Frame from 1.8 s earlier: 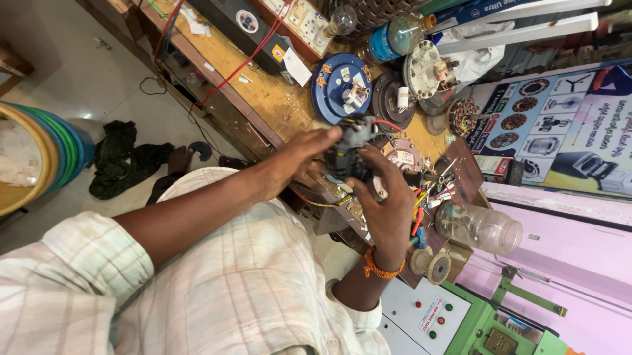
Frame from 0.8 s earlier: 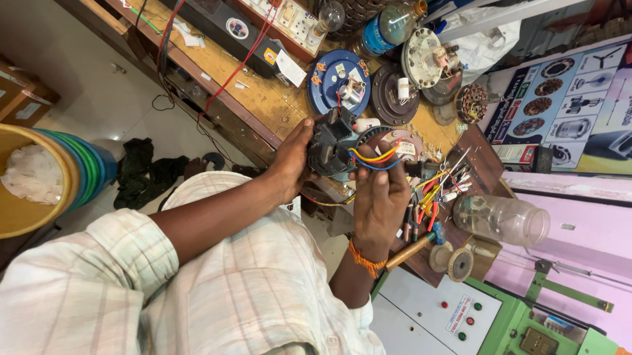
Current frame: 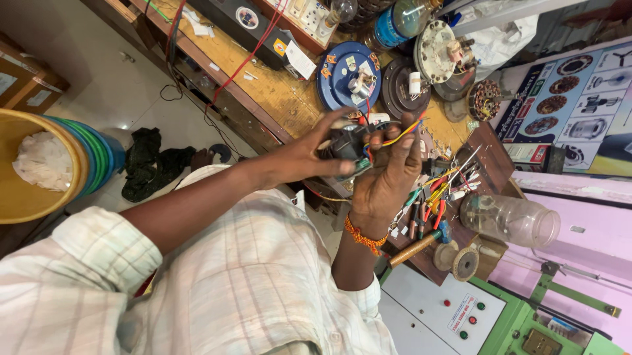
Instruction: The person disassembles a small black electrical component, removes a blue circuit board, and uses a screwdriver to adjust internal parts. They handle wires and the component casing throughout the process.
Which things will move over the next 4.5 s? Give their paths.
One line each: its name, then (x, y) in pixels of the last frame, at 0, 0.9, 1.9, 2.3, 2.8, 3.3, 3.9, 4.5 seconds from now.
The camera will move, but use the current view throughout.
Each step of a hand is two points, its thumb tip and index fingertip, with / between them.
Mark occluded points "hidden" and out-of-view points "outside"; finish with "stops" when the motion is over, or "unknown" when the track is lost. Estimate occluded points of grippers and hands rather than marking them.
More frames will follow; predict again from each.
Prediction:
black plastic housing with wired blue circuit board: (350, 144) (350, 140) (326, 122) (316, 111) (311, 117) (314, 106) (317, 114) (328, 126)
left hand: (346, 166)/(351, 110) (333, 116)/(360, 112) (310, 99)/(339, 97) (299, 91)/(327, 98) (298, 95)/(329, 98) (308, 94)/(324, 96) (319, 108)/(333, 101) (332, 124)/(341, 112)
right hand: (409, 139)/(405, 119) (410, 149)/(412, 137) (346, 120)/(349, 106) (335, 110)/(335, 98) (333, 111)/(334, 101) (335, 94)/(345, 88) (336, 114)/(391, 66) (344, 115)/(385, 71)

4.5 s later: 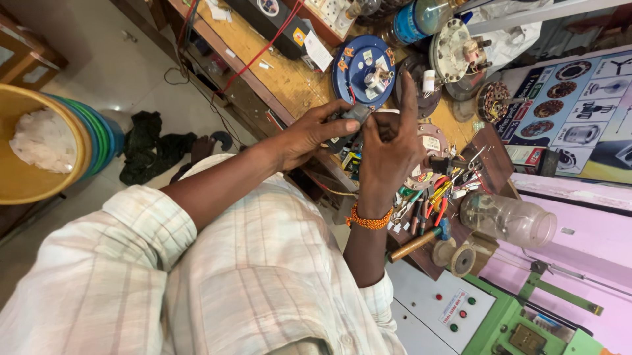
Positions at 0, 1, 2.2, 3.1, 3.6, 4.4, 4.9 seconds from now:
black plastic housing with wired blue circuit board: (349, 126) (355, 138) (363, 157) (356, 161) (345, 153) (345, 152) (340, 152)
left hand: (354, 124)/(360, 112) (357, 135)/(358, 126) (352, 136)/(371, 141) (342, 139)/(365, 149) (326, 129)/(352, 141) stops
right hand: (366, 116)/(413, 74) (375, 125)/(393, 123) (386, 180)/(408, 153) (378, 159)/(385, 151) (364, 140)/(370, 131) (362, 139)/(367, 141) (354, 141)/(358, 140)

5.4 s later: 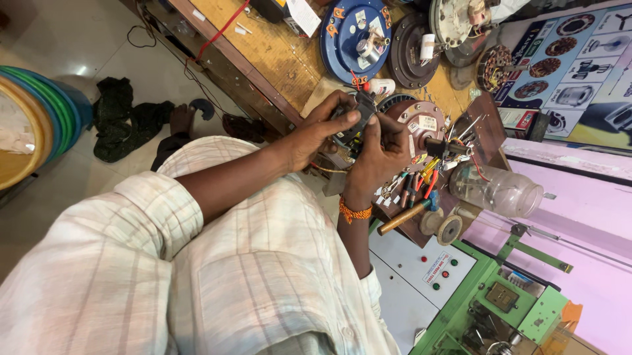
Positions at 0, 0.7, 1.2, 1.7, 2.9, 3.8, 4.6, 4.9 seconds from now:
black plastic housing with wired blue circuit board: (354, 118) (362, 142) (364, 142) (369, 141) (373, 140) (377, 142) (384, 145) (372, 145)
left hand: (355, 114)/(356, 108) (369, 153)/(370, 131) (376, 163)/(374, 134) (377, 168)/(377, 134) (377, 155)/(371, 129) (381, 172)/(377, 146) (379, 147)/(381, 134) (368, 138)/(377, 130)
right hand: (374, 117)/(375, 118) (379, 153)/(384, 148) (384, 160)/(379, 148) (384, 162)/(377, 151) (384, 149)/(383, 138) (390, 173)/(381, 157) (398, 150)/(399, 150) (381, 152)/(383, 155)

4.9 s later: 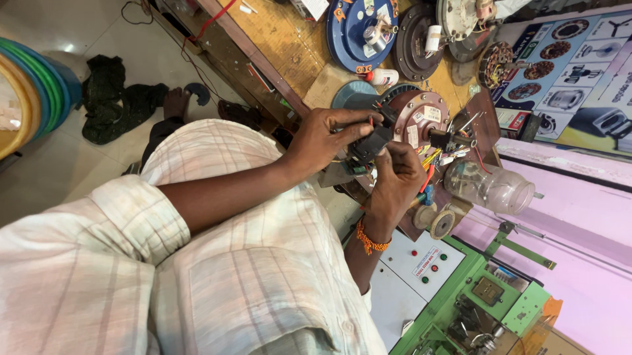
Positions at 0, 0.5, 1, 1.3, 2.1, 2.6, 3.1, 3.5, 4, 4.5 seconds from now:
black plastic housing with wired blue circuit board: (371, 138) (373, 125) (379, 126) (390, 134) (396, 118) (413, 140) (416, 134) (424, 137) (394, 136) (391, 131)
left hand: (368, 131)/(377, 123) (368, 133)/(362, 102) (376, 145)/(371, 97) (389, 151)/(392, 122) (383, 76)/(389, 82) (413, 139)/(413, 132) (402, 162)/(380, 89) (403, 182)/(427, 58) (379, 185)/(402, 88) (381, 178)/(394, 84)
right hand: (380, 146)/(381, 149) (385, 139)/(390, 132) (391, 133)/(394, 132) (403, 135)/(406, 143) (435, 187)/(434, 129) (397, 195)/(434, 145) (414, 193)/(414, 153) (420, 188)/(430, 150) (408, 180)/(399, 153) (414, 167)/(395, 140)

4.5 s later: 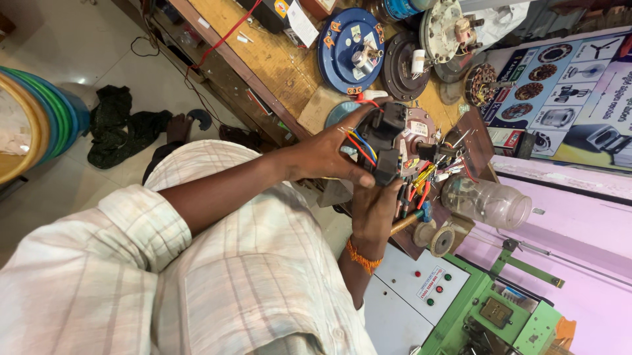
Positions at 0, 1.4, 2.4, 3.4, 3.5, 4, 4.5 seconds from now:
black plastic housing with wired blue circuit board: (378, 144) (384, 136) (384, 156) (383, 161) (382, 162) (367, 160) (343, 148)
left hand: (368, 186)/(378, 101) (383, 163)/(380, 90) (379, 152)/(380, 111) (374, 152)/(364, 129) (374, 154)/(365, 132) (362, 148)/(354, 126) (338, 131)/(326, 120)
right hand: (402, 178)/(384, 153) (383, 175)/(422, 136) (386, 170)/(434, 150) (411, 175)/(410, 158) (413, 176)/(409, 159) (393, 169)/(389, 157) (358, 160)/(359, 144)

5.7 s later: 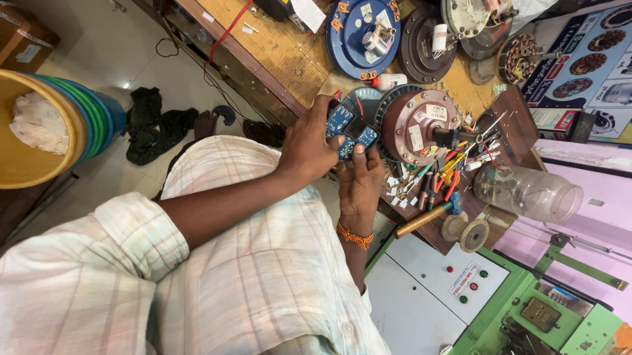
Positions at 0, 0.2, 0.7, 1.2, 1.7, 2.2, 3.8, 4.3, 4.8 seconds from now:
black plastic housing with wired blue circuit board: (348, 131) (355, 126) (323, 120) (296, 112) (143, 80) (49, 111) (129, 217) (159, 253) hidden
black smartphone: hidden hidden hidden hidden (279, 76) outside hidden hidden hidden
dark C-shaped plastic cover: (226, 112) (226, 112) (226, 112) (226, 112) (226, 112) (226, 112) (226, 112) (226, 112) (220, 131)
left hand: (343, 137)/(333, 98) (346, 137)/(337, 101) (314, 110)/(307, 91) (287, 101)/(278, 82) (133, 80)/(114, 69) (28, 112)/outside (128, 231)/(109, 231) (153, 257)/(141, 260) unknown
right hand: (361, 145)/(358, 134) (362, 146)/(361, 132) (378, 148)/(382, 128) (396, 339)/(359, 337) (322, 99)/(312, 106) outside (254, 157)/(246, 156) (213, 110)/(209, 108) (213, 135)/(214, 124)

